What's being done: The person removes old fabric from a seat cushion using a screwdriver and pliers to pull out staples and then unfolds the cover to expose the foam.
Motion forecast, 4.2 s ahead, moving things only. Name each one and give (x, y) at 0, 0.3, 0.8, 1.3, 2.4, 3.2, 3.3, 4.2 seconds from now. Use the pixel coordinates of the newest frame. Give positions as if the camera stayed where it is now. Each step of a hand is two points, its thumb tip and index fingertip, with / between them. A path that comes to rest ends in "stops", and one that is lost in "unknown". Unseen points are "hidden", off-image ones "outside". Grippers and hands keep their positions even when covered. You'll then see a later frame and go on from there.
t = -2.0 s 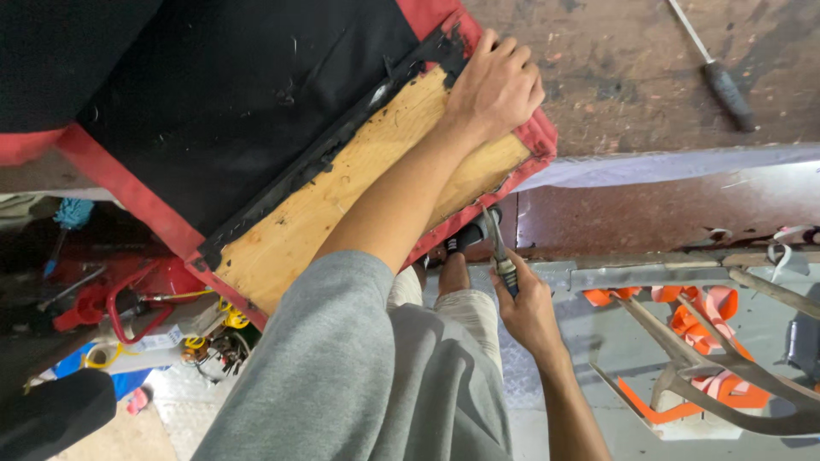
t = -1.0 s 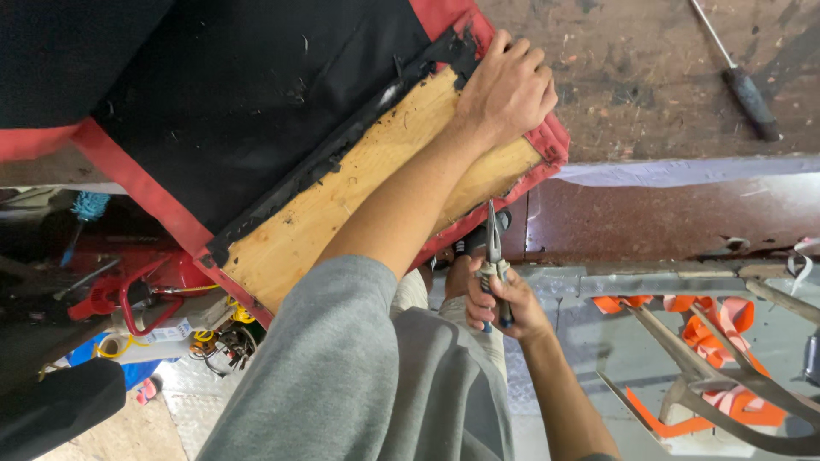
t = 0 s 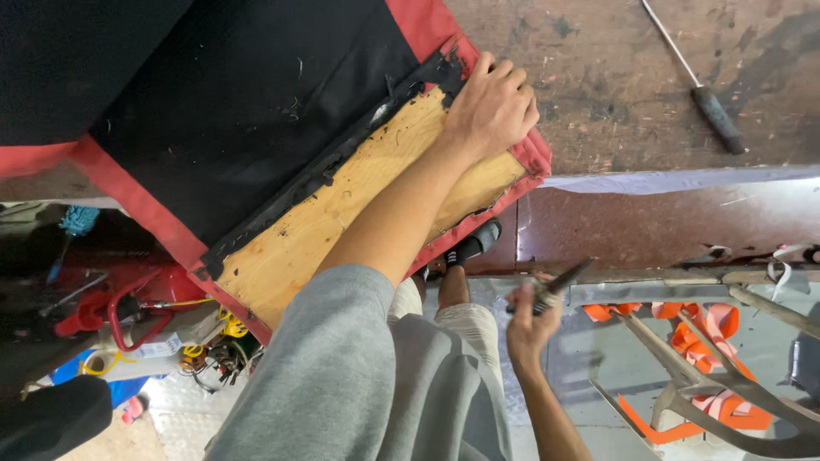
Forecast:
needle-nose pliers: (548, 292) (507, 292) (488, 285) (479, 278) (492, 297) (478, 299) (509, 316) (469, 287)
right hand: (518, 280)/(531, 268) (491, 311)/(497, 285) (473, 299)/(476, 269) (483, 289)/(458, 280) (478, 315)/(485, 288) (474, 321)/(455, 300) (502, 335)/(476, 312) (461, 302)/(469, 277)

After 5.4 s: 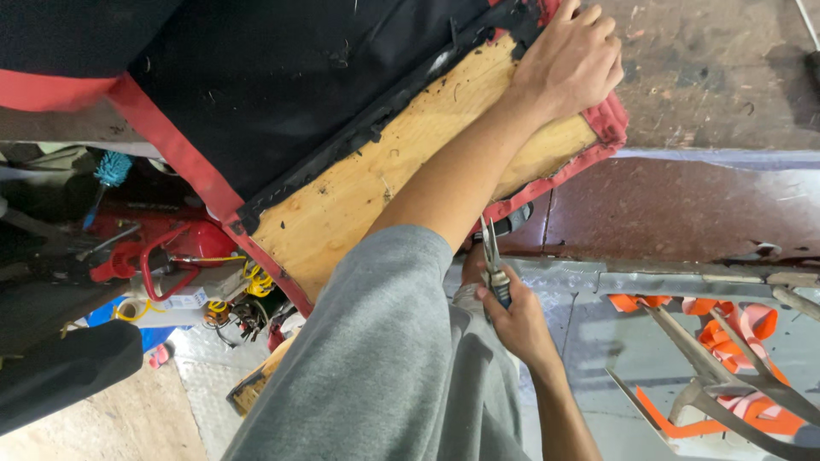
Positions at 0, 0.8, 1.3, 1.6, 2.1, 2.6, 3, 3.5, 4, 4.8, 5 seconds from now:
needle-nose pliers: (496, 274) (558, 295) (500, 254) (502, 255) (495, 274) (483, 265) (482, 278) (506, 286) (470, 270) (488, 325) (533, 299)
left hand: (619, 64)/(597, 64) (616, 63)/(592, 65) (618, 54)/(595, 55) (620, 54)/(598, 53) (627, 54)/(606, 54) (628, 49)/(603, 54) (629, 56)/(606, 60) (612, 62)/(592, 62) (609, 47)/(599, 43) (619, 55)/(598, 55) (612, 52)/(592, 51)
right hand: (479, 292)/(482, 268) (530, 280)/(542, 274) (510, 281)/(511, 236) (495, 269)/(499, 248) (484, 291)/(497, 257) (486, 290)/(493, 249) (462, 287)/(467, 278) (479, 304)/(484, 281) (472, 292)/(484, 256) (500, 348)/(483, 340) (520, 319)/(523, 287)

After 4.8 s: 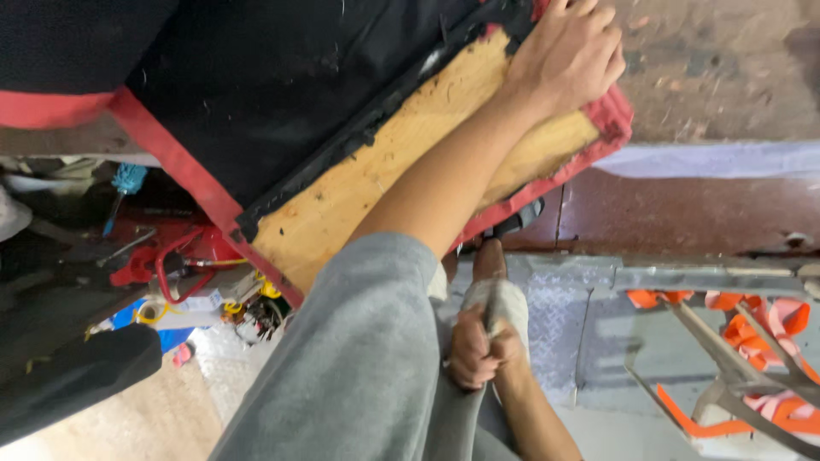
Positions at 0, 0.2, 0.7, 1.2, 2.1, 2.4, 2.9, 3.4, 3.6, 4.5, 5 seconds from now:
needle-nose pliers: (491, 323) (537, 297) (472, 282) (468, 288) (533, 266) (556, 286) (526, 288) (537, 279) (530, 275) (545, 226) (570, 274)
seat cushion with red and black cover and plywood base: (369, 122) (362, 119) (369, 108) (375, 116) (369, 100) (366, 93) (432, 102) (456, 93) (453, 90) (444, 85) (443, 78)
left hand: (623, 46)/(602, 47) (616, 43)/(596, 42) (622, 30)/(607, 32) (626, 38)/(605, 44) (626, 25)/(606, 33) outside (462, 261)/(469, 250) (472, 249)/(472, 243) (472, 247)/(473, 241) (467, 251)/(461, 247) (471, 244)/(476, 250)
right hand: (502, 346)/(485, 338) (524, 317)/(526, 284) (458, 296)/(465, 266) (456, 297)/(472, 270) (524, 280)/(522, 264) (535, 285)/(539, 271) (512, 306)/(511, 290) (520, 295)/(511, 274) (512, 286)/(505, 275) (551, 225)/(544, 211) (550, 295)/(562, 277)

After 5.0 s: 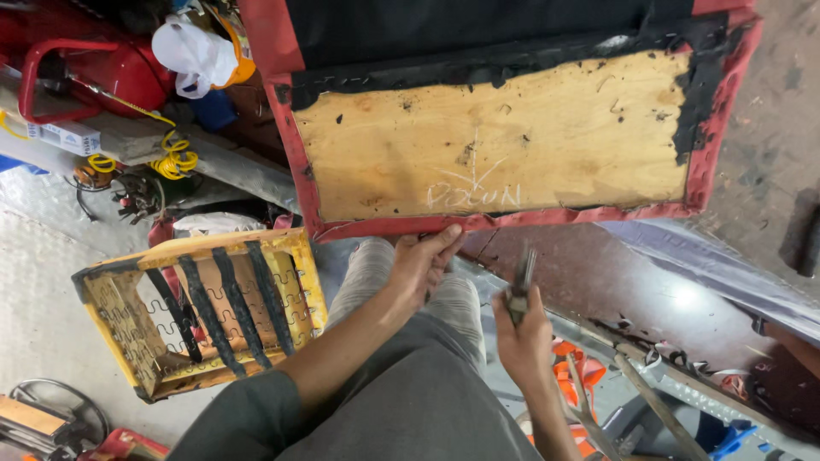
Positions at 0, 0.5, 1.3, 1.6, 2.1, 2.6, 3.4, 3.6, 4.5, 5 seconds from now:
needle-nose pliers: (519, 292) (491, 269) (485, 260) (489, 239) (507, 299) (490, 278) (498, 275) (513, 294) (476, 271) (472, 275)
seat cushion with red and black cover and plywood base: (489, 77) (489, 80) (484, 72) (486, 65) (489, 68) (491, 62) (495, 60) (497, 63) (493, 64) (489, 58)
left hand: (452, 234)/(451, 241) (453, 229)/(451, 231) (450, 228)/(449, 219) (452, 230)/(453, 225) (450, 222)/(451, 217) (453, 223)/(451, 216) (457, 225)/(459, 221) (455, 223)/(453, 214) (460, 219)/(460, 222) (457, 214)/(461, 221)
right hand: (497, 304)/(510, 292) (475, 273)/(485, 268) (464, 267)/(467, 268) (479, 240)/(491, 232) (486, 304)/(493, 287) (470, 287)/(473, 279) (479, 266)/(492, 259) (489, 304)/(496, 293) (453, 277)/(455, 276) (461, 275)/(454, 273)

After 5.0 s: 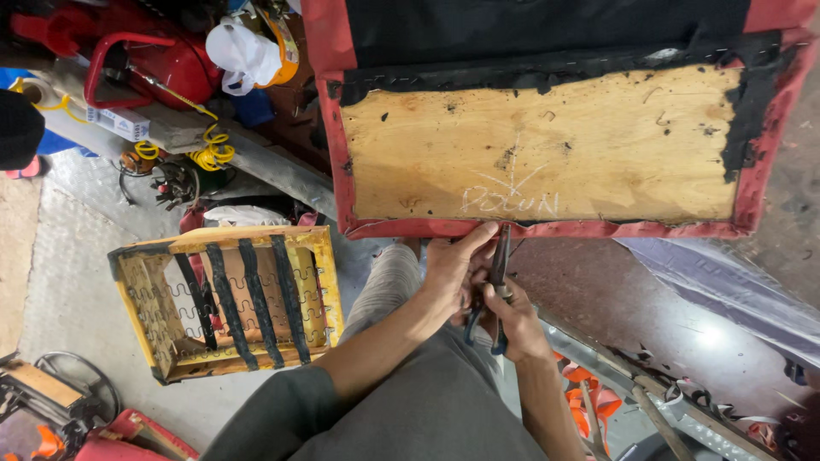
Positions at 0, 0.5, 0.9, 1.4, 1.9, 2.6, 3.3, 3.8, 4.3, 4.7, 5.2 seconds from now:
needle-nose pliers: (496, 288) (516, 258) (536, 317) (499, 283) (504, 269) (534, 305) (511, 249) (514, 276) (526, 322) (562, 305) (570, 231)
seat cushion with red and black cover and plywood base: (538, 79) (538, 74) (547, 80) (554, 78) (558, 81) (552, 78) (559, 73) (553, 68) (551, 69) (547, 65) (531, 57)
left hand: (490, 227)/(491, 233) (459, 219)/(481, 222) (463, 221)/(486, 230) (472, 225)/(489, 233) (475, 226)/(488, 237) (494, 217)/(496, 222) (472, 213)/(486, 226) (456, 213)/(486, 227) (462, 220)/(478, 222) (465, 225)/(476, 225) (465, 230)/(475, 236)
right hand: (486, 287)/(478, 284) (508, 249)/(517, 251) (514, 315)/(522, 305) (485, 288)/(494, 271) (481, 274)/(486, 272) (512, 316)/(518, 303) (508, 271)/(524, 255) (504, 282)/(502, 285) (512, 346)/(510, 339) (536, 313)/(541, 297) (540, 217)/(547, 231)

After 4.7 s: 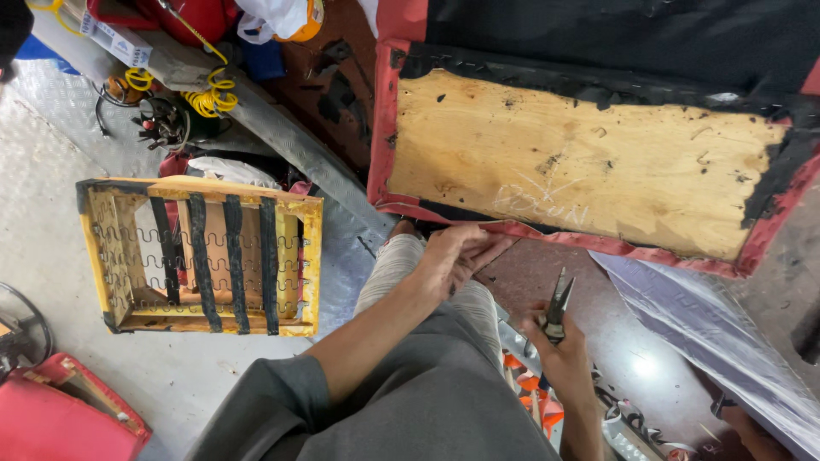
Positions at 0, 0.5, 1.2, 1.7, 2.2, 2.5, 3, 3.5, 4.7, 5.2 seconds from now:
needle-nose pliers: (553, 320) (579, 250) (580, 245) (636, 255) (665, 251) (672, 256) (531, 271) (526, 258) (689, 269) (687, 229)
seat cushion with red and black cover and plywood base: (589, 90) (575, 79) (552, 77) (562, 72) (536, 65) (540, 67) (550, 75) (560, 84) (525, 76) (517, 70)
left hand: (480, 228)/(489, 230) (477, 233)/(483, 241) (515, 216)/(521, 227) (521, 223)/(526, 237) (533, 218)/(536, 229) (529, 236)/(530, 241) (508, 238)/(513, 235) (516, 246)/(518, 240) (572, 226)/(587, 233) (562, 234)/(572, 238)
right hand: (528, 324)/(534, 309) (554, 233)/(556, 247) (555, 227)/(563, 228) (618, 224)/(618, 241) (651, 222)/(648, 240) (640, 230)/(657, 243) (515, 285)/(516, 274) (515, 259)/(521, 252) (674, 247)/(677, 256) (659, 217)/(673, 222)

